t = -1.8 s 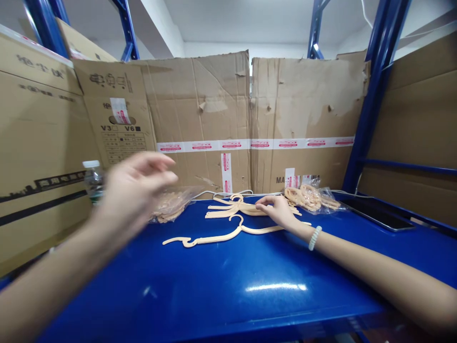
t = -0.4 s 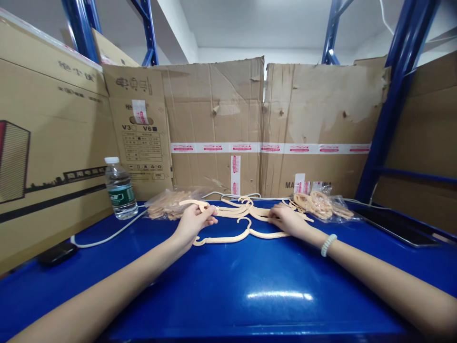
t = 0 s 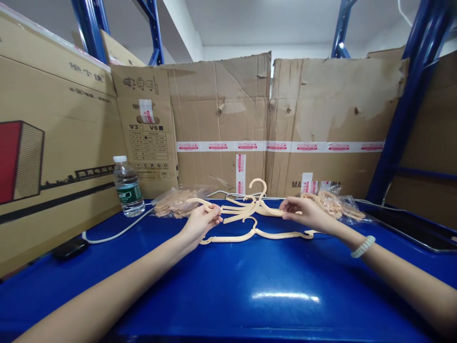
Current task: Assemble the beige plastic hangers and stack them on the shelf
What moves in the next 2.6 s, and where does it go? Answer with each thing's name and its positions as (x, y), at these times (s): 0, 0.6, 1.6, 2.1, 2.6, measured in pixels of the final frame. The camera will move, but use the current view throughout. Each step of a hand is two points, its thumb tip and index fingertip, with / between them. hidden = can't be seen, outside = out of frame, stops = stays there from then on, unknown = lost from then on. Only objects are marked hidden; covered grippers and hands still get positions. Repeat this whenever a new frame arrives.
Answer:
beige plastic hanger: (258, 204) (267, 200) (257, 202) (265, 188) (256, 232)
left hand: (225, 207)/(218, 210) (223, 213)/(218, 211) (217, 219)/(213, 215) (219, 212)/(216, 228) (234, 246)/(235, 248)
right hand: (282, 215)/(282, 213) (285, 208)/(288, 208) (280, 216)/(278, 216) (286, 209)/(280, 202) (288, 247)/(286, 241)

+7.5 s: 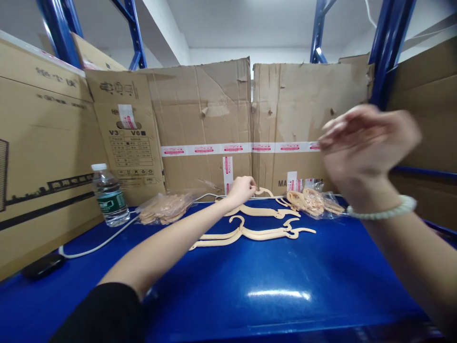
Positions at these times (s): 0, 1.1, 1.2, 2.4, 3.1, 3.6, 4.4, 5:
beige plastic hanger: (241, 207) (239, 208) (239, 206) (251, 200) (249, 201) (242, 210) (249, 198) (250, 204)
left hand: (255, 190)/(255, 190) (209, 218)/(212, 211) (206, 216)/(208, 211) (207, 217)/(200, 217) (205, 218)/(196, 216) (203, 221)/(195, 216) (207, 217)/(200, 216) (207, 219)/(200, 218)

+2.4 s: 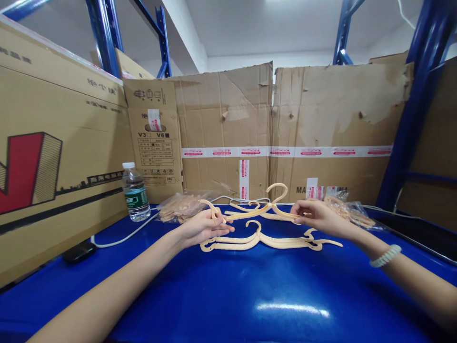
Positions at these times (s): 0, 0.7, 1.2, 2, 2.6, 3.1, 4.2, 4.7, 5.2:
beige plastic hanger: (272, 205) (270, 206) (262, 215) (270, 203) (270, 209) (264, 210) (260, 233) stops
left hand: (227, 219)/(219, 218) (223, 220)/(216, 217) (222, 223)/(214, 217) (225, 219)/(219, 217) (225, 222)/(219, 220) (220, 228)/(216, 219) (242, 253)/(247, 252) (241, 249)/(244, 252) (224, 248)/(232, 235)
right hand: (292, 221)/(295, 220) (289, 222)/(292, 220) (288, 224)/(291, 223) (292, 223)/(294, 222) (291, 223)/(291, 221) (289, 227)/(290, 225) (297, 253)/(295, 247) (296, 255)/(297, 251) (304, 246)/(294, 232)

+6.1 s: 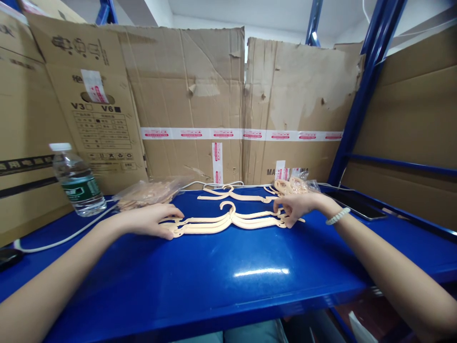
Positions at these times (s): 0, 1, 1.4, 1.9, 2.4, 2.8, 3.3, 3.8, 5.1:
left hand: (173, 234)/(183, 220) (177, 232)/(185, 220) (186, 232)/(192, 221) (189, 229)/(193, 222) (190, 226)/(193, 220) (183, 225)/(189, 216) (181, 226)/(186, 218) (183, 218)/(185, 217) (185, 225)/(191, 219)
right hand: (288, 230)/(276, 215) (289, 223)/(277, 212) (280, 223)/(274, 215) (280, 219)/(274, 217) (278, 217)/(270, 210) (277, 218)/(269, 210) (279, 217)/(271, 208) (288, 213)/(282, 207) (290, 218)/(279, 212)

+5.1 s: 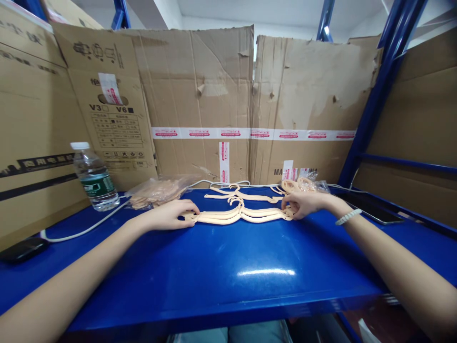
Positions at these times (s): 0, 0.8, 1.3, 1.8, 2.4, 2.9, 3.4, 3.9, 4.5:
beige plastic hanger: (237, 193) (237, 193) (237, 193) (237, 193) (237, 193) (234, 193) (236, 194) (235, 194) (235, 182)
left hand: (193, 222)/(198, 216) (198, 218)/(201, 213) (203, 224)/(209, 220) (206, 226)/(214, 222) (211, 226)/(220, 221) (228, 217)/(225, 213) (215, 205)/(212, 210) (206, 199)/(198, 199) (197, 193)/(194, 193)
right hand: (297, 218)/(286, 213) (292, 191)/(284, 191) (284, 192)/(279, 192) (281, 194)/(274, 195) (277, 190)/(266, 189) (244, 238)/(223, 205) (255, 203)/(246, 195) (266, 199)/(264, 200) (269, 191)/(266, 191)

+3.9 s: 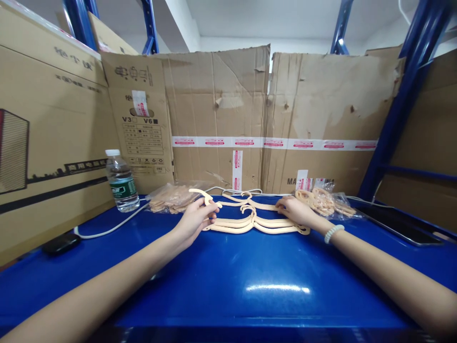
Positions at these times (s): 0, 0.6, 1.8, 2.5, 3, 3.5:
beige plastic hanger: (249, 202) (250, 191) (258, 198) (258, 200) (254, 203) (252, 205)
left hand: (222, 206)/(214, 205) (212, 200)/(209, 199) (215, 208)/(210, 205) (216, 210)/(209, 206) (216, 212)/(208, 209) (213, 211)/(207, 207)
right hand: (279, 208)/(277, 209) (283, 201)/(280, 200) (285, 205)/(286, 206) (285, 209)/(286, 208) (284, 211)/(285, 212) (285, 216)/(283, 214)

